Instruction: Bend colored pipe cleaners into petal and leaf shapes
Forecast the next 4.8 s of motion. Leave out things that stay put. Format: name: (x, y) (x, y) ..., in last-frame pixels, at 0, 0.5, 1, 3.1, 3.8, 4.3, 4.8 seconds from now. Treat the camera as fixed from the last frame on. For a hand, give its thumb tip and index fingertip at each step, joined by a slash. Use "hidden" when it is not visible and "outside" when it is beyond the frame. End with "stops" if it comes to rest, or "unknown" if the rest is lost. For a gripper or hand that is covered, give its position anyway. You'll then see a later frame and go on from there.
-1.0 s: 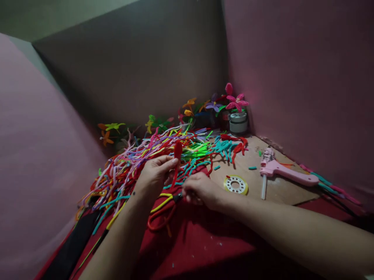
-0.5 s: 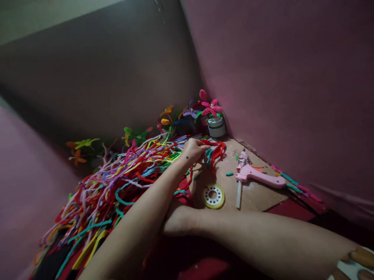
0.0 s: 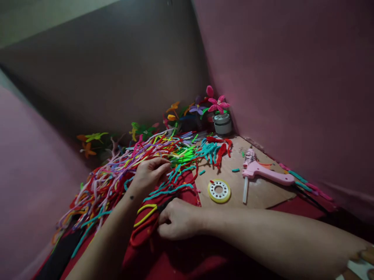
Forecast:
teal pipe cleaner petal: (209, 148) (209, 148) (209, 148) (204, 133) (204, 151) stops
left hand: (173, 165)/(172, 165) (151, 192)/(153, 190) (153, 195)/(154, 199) (161, 190)/(161, 194) stops
right hand: (163, 231)/(165, 238) (167, 241)/(172, 246) (166, 244)/(173, 248) (208, 133)/(209, 131) (213, 150)/(213, 147) (211, 145)/(212, 147) (211, 146)/(212, 146)

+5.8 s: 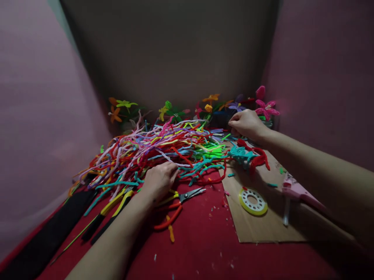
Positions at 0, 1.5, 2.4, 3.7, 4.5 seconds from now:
long red pipe cleaner: (221, 177) (213, 173) (244, 116) (211, 167) (214, 169)
long teal pipe cleaner: (203, 169) (203, 169) (203, 169) (203, 201) (200, 201)
left hand: (179, 170)/(177, 172) (188, 176)/(189, 171) (187, 176)/(189, 170) (199, 182)/(195, 192) (194, 189)/(185, 198)
right hand: (229, 126)/(227, 128) (223, 171)/(218, 174) (242, 115)/(241, 114) (236, 131)/(236, 134) (246, 129)/(249, 134)

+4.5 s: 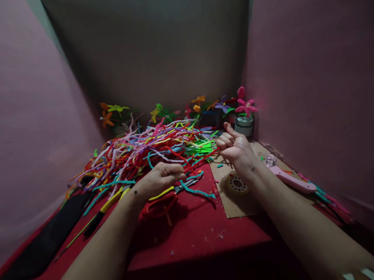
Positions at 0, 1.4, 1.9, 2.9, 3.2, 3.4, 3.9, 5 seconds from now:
long red pipe cleaner: (202, 159) (172, 157) (174, 160) (185, 156) (187, 156) (186, 154) (187, 158) (184, 157)
left hand: (186, 177)/(179, 186) (181, 160)/(181, 165) (168, 155)/(168, 158) (177, 156)/(177, 155) (177, 156)/(180, 157) (172, 153)/(174, 155) (185, 164)/(187, 162) (187, 168)/(191, 162)
right hand: (227, 124)/(230, 128) (183, 167)/(182, 168) (182, 166)/(182, 169) (192, 151)/(192, 152) (192, 152)/(193, 153) (192, 151)/(193, 155) (186, 157)/(186, 163) (187, 177)/(183, 181)

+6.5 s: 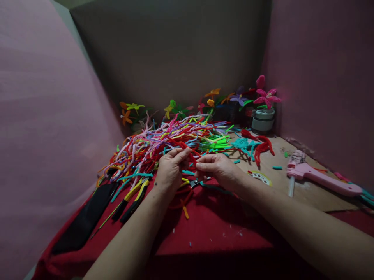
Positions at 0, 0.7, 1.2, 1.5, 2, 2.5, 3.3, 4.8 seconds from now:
long red pipe cleaner: (192, 156) (199, 155) (199, 150) (200, 150) (198, 155) (193, 154) stops
left hand: (192, 150)/(189, 154) (196, 153)/(196, 155) (187, 146)/(186, 149) (190, 148)/(189, 150) (193, 149)/(192, 152) (201, 157)/(201, 160) (200, 156)/(202, 157) (201, 157)/(200, 160)
right hand: (197, 166)/(196, 169) (205, 151)/(206, 152) (204, 153)/(205, 150) (204, 153)/(206, 152) (201, 160)/(206, 162) (197, 169)/(202, 172) stops

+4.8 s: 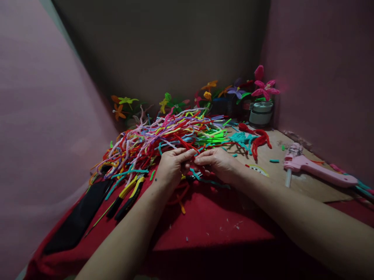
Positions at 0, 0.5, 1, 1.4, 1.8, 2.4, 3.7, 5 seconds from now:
left hand: (196, 152)/(196, 155) (197, 152)/(196, 155) (197, 151)/(194, 155) (197, 154)/(195, 155) (192, 155)/(194, 152) (192, 159)/(193, 157) (191, 157)/(193, 155) (186, 157)/(186, 161)
right hand: (195, 163)/(195, 167) (194, 163)/(198, 167) (198, 159)/(201, 163) (198, 159)/(201, 162) (198, 162)/(200, 163) (199, 162)/(202, 164) (195, 156)/(193, 160) (201, 150)/(196, 152)

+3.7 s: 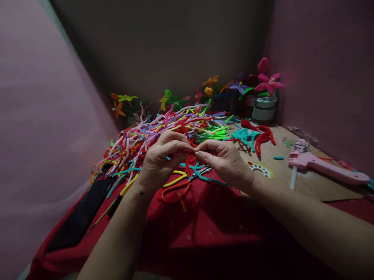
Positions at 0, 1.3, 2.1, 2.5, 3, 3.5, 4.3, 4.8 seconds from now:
long red pipe cleaner: (192, 152) (194, 148) (193, 159) (195, 155) (193, 157) (197, 168) (192, 168) (190, 167)
left hand: (191, 154)/(194, 152) (186, 155)/(187, 158) (191, 155)/(190, 160) (194, 159)/(193, 161) (195, 156)/(193, 158) (196, 154)/(193, 158) (192, 156)/(186, 164) (192, 154)/(187, 163)
right hand: (196, 153)/(194, 157) (202, 147)/(197, 149) (196, 166)/(195, 169) (193, 165)/(195, 170) (192, 160)/(192, 171) (193, 164)/(192, 169) (196, 172)/(195, 173) (194, 169)/(193, 173)

